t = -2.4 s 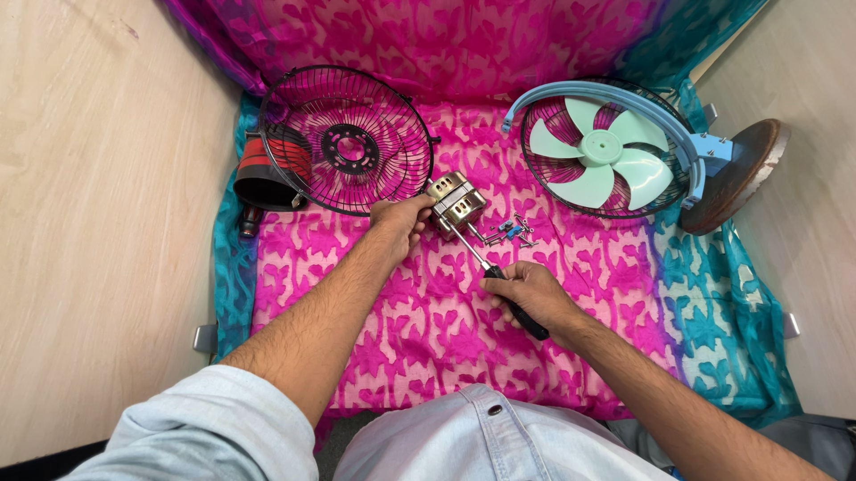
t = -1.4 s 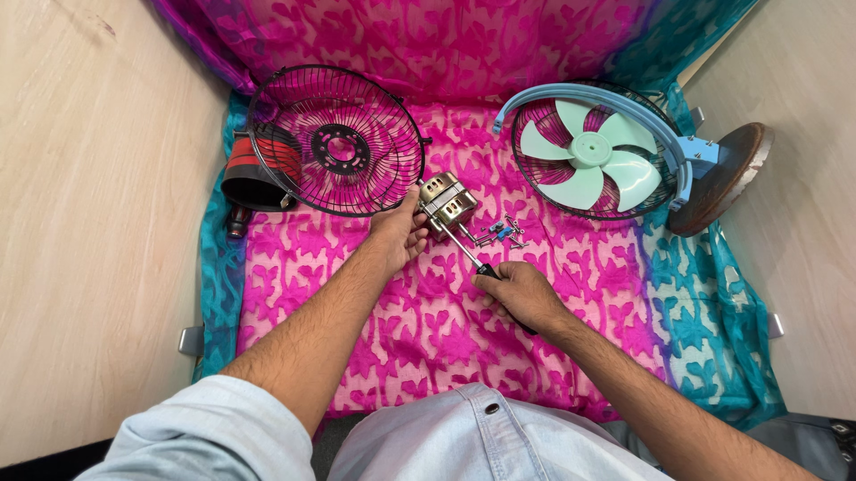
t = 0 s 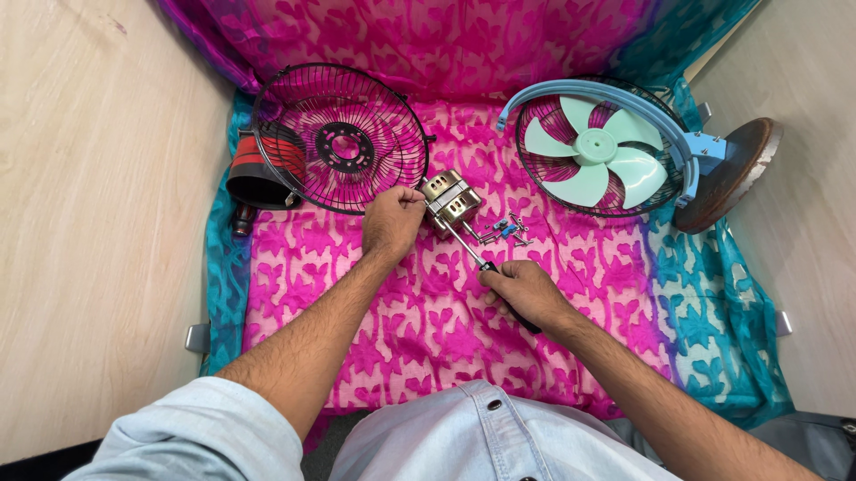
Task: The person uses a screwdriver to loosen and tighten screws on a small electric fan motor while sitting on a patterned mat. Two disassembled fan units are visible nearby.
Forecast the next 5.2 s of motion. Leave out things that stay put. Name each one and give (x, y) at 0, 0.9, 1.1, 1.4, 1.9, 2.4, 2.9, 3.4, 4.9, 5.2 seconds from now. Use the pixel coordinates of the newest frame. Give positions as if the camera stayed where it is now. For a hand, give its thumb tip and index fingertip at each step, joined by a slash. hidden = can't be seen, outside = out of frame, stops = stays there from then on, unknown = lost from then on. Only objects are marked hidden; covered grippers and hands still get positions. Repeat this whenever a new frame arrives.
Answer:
black-handled screwdriver: (490, 271) (500, 275) (501, 275) (505, 274) (512, 267) (518, 263) (522, 263) (546, 233) (539, 258) (532, 254)
long thin motor screw: hidden hidden (437, 236) (431, 266) (431, 266) (489, 266) (492, 271) hidden hidden hidden
left hand: (419, 204)/(419, 204) (420, 204)/(414, 205) (420, 206)/(416, 208) (421, 211)/(419, 203) (416, 212)/(414, 213) (488, 271)/(485, 269) (482, 273)/(480, 262) (438, 274)/(435, 274) (440, 282)/(425, 281) (441, 287)/(425, 282)
right hand: (484, 277)/(489, 293) (490, 281)/(496, 296) (491, 280)/(496, 296) (496, 280)/(498, 297) (499, 275)/(502, 288) (495, 272)/(496, 271) (501, 272)/(505, 280) (527, 237)/(524, 239) (522, 269)/(517, 266) (516, 264)/(511, 262)

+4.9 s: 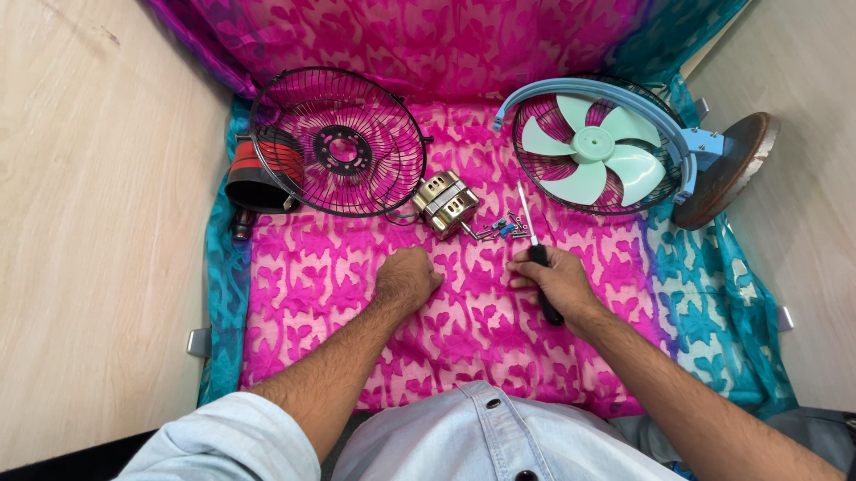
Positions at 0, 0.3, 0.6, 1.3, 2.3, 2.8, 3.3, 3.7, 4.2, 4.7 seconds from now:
black-handled screwdriver: (538, 254) (530, 250) (546, 236) (530, 244) (535, 231) (545, 260) (522, 254) (529, 252) (531, 252) (534, 258)
metal fan motor: (445, 202) (445, 202) (445, 202) (445, 202) (445, 202) (448, 194) (458, 204) (472, 207) (474, 212) (475, 218)
black wire fan grille: (342, 150) (342, 150) (342, 150) (342, 150) (342, 150) (345, 139) (359, 143) (374, 147) (375, 154) (375, 154)
small mint-green cap: hidden hidden (523, 256) hidden hidden hidden (539, 239) stops
left hand: (440, 280)/(425, 279) (441, 285)/(425, 280) (478, 283)/(469, 272) (493, 335)/(502, 322) (467, 254)/(451, 245) (460, 236)/(413, 194) (479, 217)/(428, 172) (496, 217)/(453, 181) (487, 218)/(460, 193) (484, 236)/(463, 197)
right hand: (521, 265)/(516, 262) (515, 260)/(510, 258) (530, 246)/(526, 244) (520, 257)/(516, 253) (520, 241)/(517, 243) (525, 271)/(524, 271) (513, 269)/(513, 274) (525, 262)/(519, 266) (527, 258)/(525, 275) (536, 244)/(513, 272)

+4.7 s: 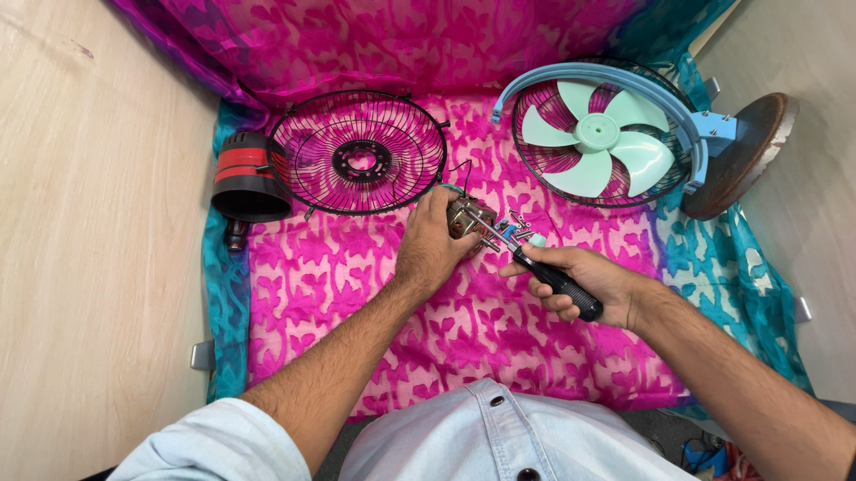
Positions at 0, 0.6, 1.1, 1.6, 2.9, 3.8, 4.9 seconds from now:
right hand: (530, 247)/(509, 276) (530, 258)/(527, 281) (532, 258)/(533, 283) (537, 252)/(526, 274) (524, 252)/(530, 275) (522, 260)/(535, 278) (529, 245)/(523, 273)

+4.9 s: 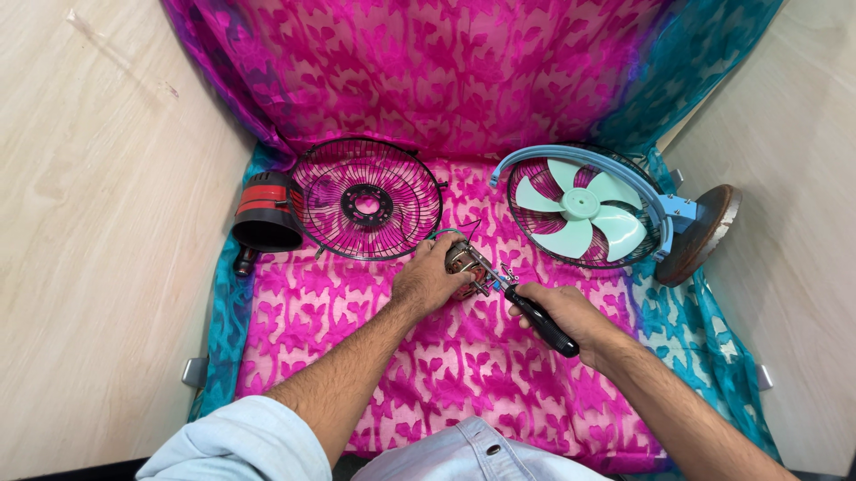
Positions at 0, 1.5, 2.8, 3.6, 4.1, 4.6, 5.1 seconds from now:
black-handled screwdriver: (519, 299) (504, 256) (506, 262) (511, 262) stops
metal fan motor: (463, 266) (448, 240) (451, 236) stops
left hand: (474, 279)/(459, 241) (461, 252)/(445, 215) (464, 253)/(447, 210) stops
right hand: (520, 288)/(513, 314) (499, 249)/(499, 273) (506, 253)/(502, 275) (503, 261)/(512, 282) (503, 264)/(519, 281) (512, 256)/(518, 281) (517, 253)/(514, 285)

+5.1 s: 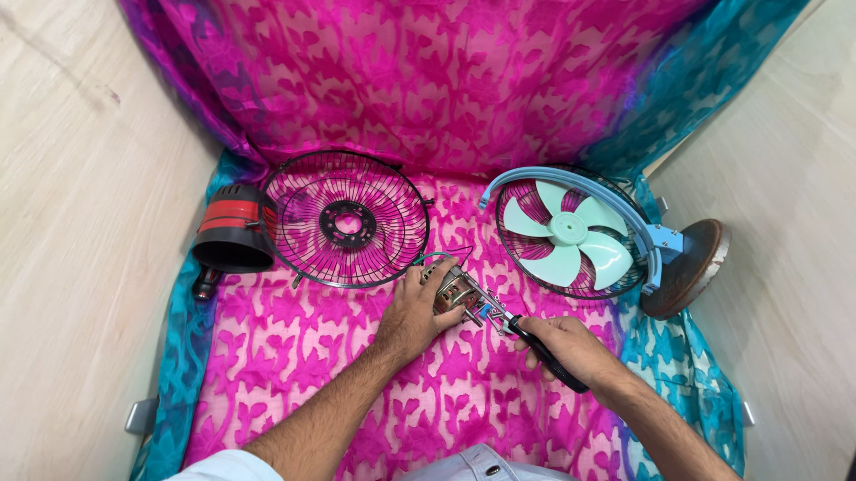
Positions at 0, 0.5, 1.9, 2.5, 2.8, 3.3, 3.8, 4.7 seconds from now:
black-handled screwdriver: (522, 329) (519, 332) (522, 330) (523, 331) (525, 330) (524, 330) (524, 330) (528, 305)
right hand: (526, 318)/(520, 351) (511, 334)/(529, 357) (526, 323)/(522, 353) (525, 324)/(521, 351) (518, 335)/(533, 351) (516, 336)/(530, 350) (515, 334)/(529, 353) (505, 309)/(518, 330)

